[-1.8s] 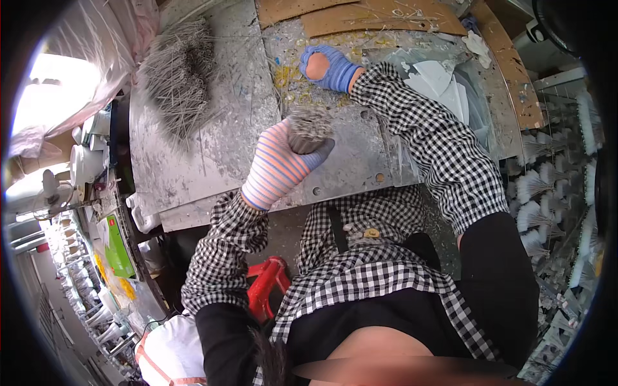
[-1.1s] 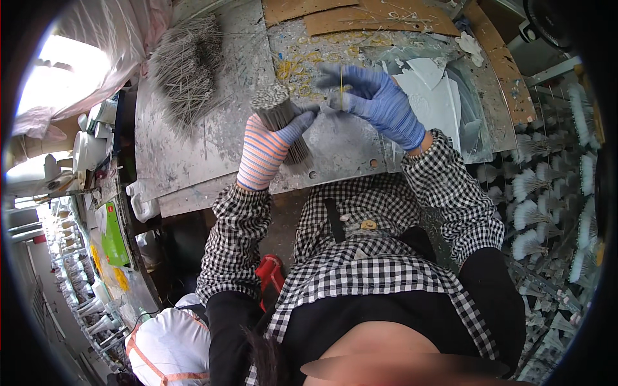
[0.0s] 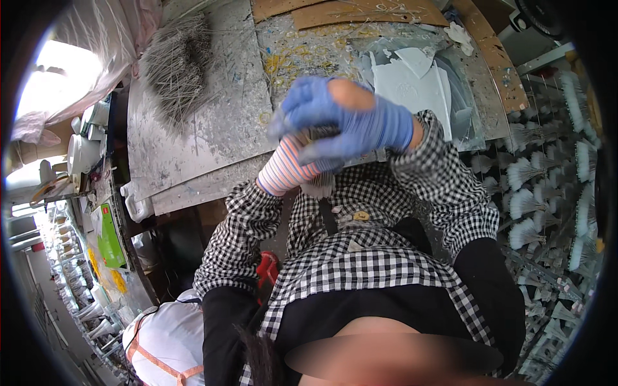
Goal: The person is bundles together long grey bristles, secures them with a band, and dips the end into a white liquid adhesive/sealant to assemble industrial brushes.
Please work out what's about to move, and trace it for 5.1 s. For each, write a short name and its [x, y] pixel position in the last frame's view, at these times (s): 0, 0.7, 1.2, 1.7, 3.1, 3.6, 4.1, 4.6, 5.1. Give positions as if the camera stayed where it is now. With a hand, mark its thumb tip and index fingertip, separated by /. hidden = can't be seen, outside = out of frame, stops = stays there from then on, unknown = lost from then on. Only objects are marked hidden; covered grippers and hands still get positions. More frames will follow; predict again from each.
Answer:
grey bristle bundle: [319, 154] [321, 139] [317, 143] [314, 145] [331, 79] [387, 91] [435, 104] [430, 106] [392, 68]
yellow rubber band: [314, 119] hidden hidden hidden [319, 50] hidden hidden hidden hidden
left hand: [337, 151]/[332, 134] [304, 132]/[325, 130] [307, 142]/[325, 137] [294, 142]/[311, 135] [350, 74]/[345, 68] [409, 54]/[401, 56] [420, 89]/[436, 77] [405, 89]/[424, 81] [399, 85]/[394, 67]
right hand: [315, 132]/[287, 112] [368, 105]/[367, 86] [369, 125]/[367, 115] [368, 133]/[368, 123] [363, 127]/[363, 116] [397, 102]/[400, 93] [405, 92]/[402, 82] [401, 100]/[401, 86] [404, 92]/[408, 83]

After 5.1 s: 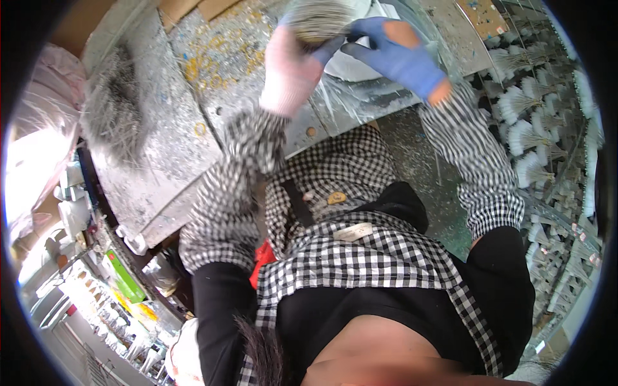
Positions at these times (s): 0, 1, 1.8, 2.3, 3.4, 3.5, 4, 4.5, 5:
grey bristle bundle: [319, 21] [218, 138] [247, 133] [252, 127] [233, 112] [234, 114] [231, 101] [257, 56] [328, 48]
yellow rubber band: hidden hidden [204, 108] [213, 106] [195, 86] [195, 88] [199, 75] hidden hidden
left hand: [335, 40]/[322, 20] [205, 145]/[210, 125] [229, 113]/[249, 97] [241, 115]/[254, 97] [231, 132]/[234, 115] [232, 131]/[236, 118] [244, 117]/[245, 90] [268, 73]/[265, 56] [350, 10]/outside
right hand: [348, 45]/[351, 32] [319, 183]/[318, 170] [236, 122]/[251, 94] [254, 124]/[252, 112] [266, 127]/[265, 103] [266, 129]/[267, 105] [271, 125]/[272, 98] [298, 83]/[299, 68] [344, 38]/[344, 22]

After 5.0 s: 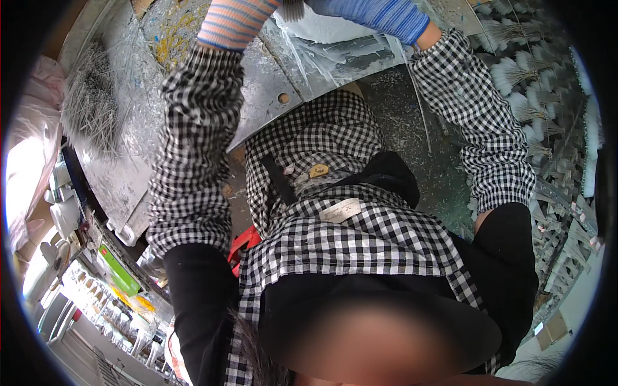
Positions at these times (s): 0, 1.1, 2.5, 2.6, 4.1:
grey bristle bundle: [292, 8] outside [210, 102] [214, 104] [222, 65]
yellow rubber band: hidden outside [167, 108] [167, 99] [186, 41]
left hand: outside [319, 1]/outside [176, 103]/[196, 80] [180, 100]/[199, 81] [231, 80]/[230, 45]
right hand: outside [321, 17]/[322, 2] [276, 76]/[279, 60] [270, 64]/[273, 50] [261, 75]/[249, 61]

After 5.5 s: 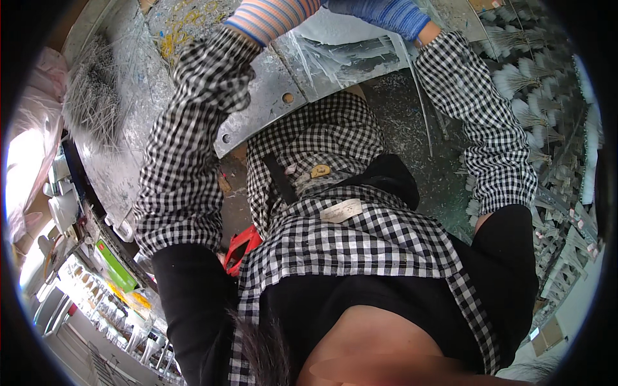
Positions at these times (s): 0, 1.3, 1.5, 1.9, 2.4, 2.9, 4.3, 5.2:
grey bristle bundle: hidden outside outside [174, 125] [181, 146] [179, 90] outside outside
yellow rubber band: hidden outside outside [274, 5] [218, 34] [161, 81] hidden hidden
left hand: outside outside outside [162, 140]/[172, 110] [188, 147]/[190, 130] [182, 93]/[195, 59] outside outside
right hand: [332, 6]/outside [332, 10]/outside [315, 15]/outside [324, 122]/[317, 104] [291, 158]/[284, 145] [195, 77]/[127, 53] outside unknown

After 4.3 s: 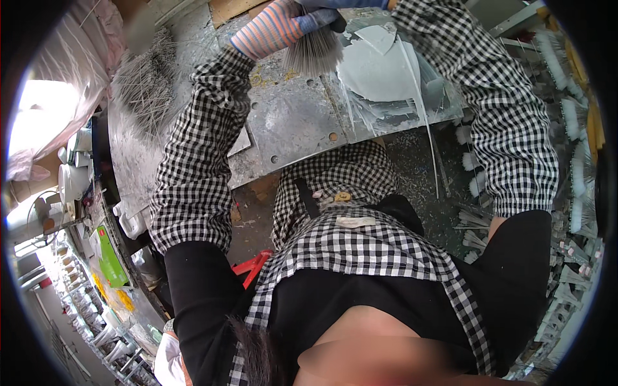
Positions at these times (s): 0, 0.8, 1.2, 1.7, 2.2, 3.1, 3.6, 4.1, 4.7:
grey bristle bundle: [314, 41] [322, 29] [322, 39] [290, 31] [256, 112] [276, 73] [317, 64] hidden hidden
left hand: [329, 14]/[336, 3] [320, 4]/outside [338, 5]/[345, 0] [285, 12]/[277, 2] [287, 108]/[275, 99] [267, 54]/[276, 42] [334, 16]/[334, 27] [381, 31]/[386, 9] [378, 51]/[394, 40]
right hand: outside outside outside outside [354, 76]/[355, 74] [333, 94]/[331, 82] [338, 79]/[340, 61] [369, 62]/[372, 53] [363, 71]/[361, 52]

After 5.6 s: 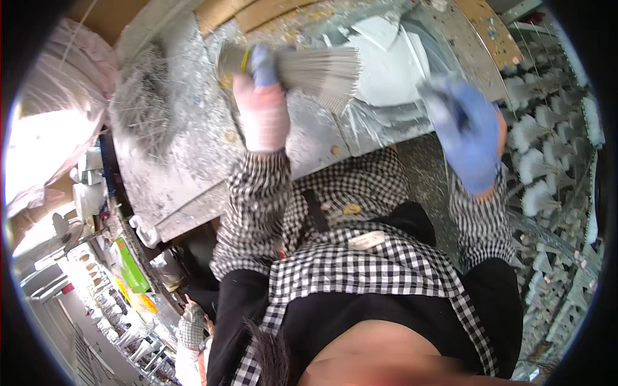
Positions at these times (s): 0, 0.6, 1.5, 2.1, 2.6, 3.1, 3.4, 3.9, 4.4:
grey bristle bundle: [292, 69] [292, 127] [244, 134] [86, 109] [76, 108] [88, 81] [80, 89] [113, 7] hidden
left hand: [273, 49]/[281, 44] [306, 139]/[315, 125] [203, 138]/[221, 116] [68, 106]/[62, 101] [64, 102]/[50, 107] [82, 80]/[63, 85] [80, 75]/[58, 89] unknown
right hand: [424, 95]/[428, 80] [381, 158]/[380, 148] [329, 105]/[323, 90] [97, 6]/[92, 9] [100, 18]/[92, 27] [104, 10]/[103, 15] [104, 11]/[104, 10] unknown

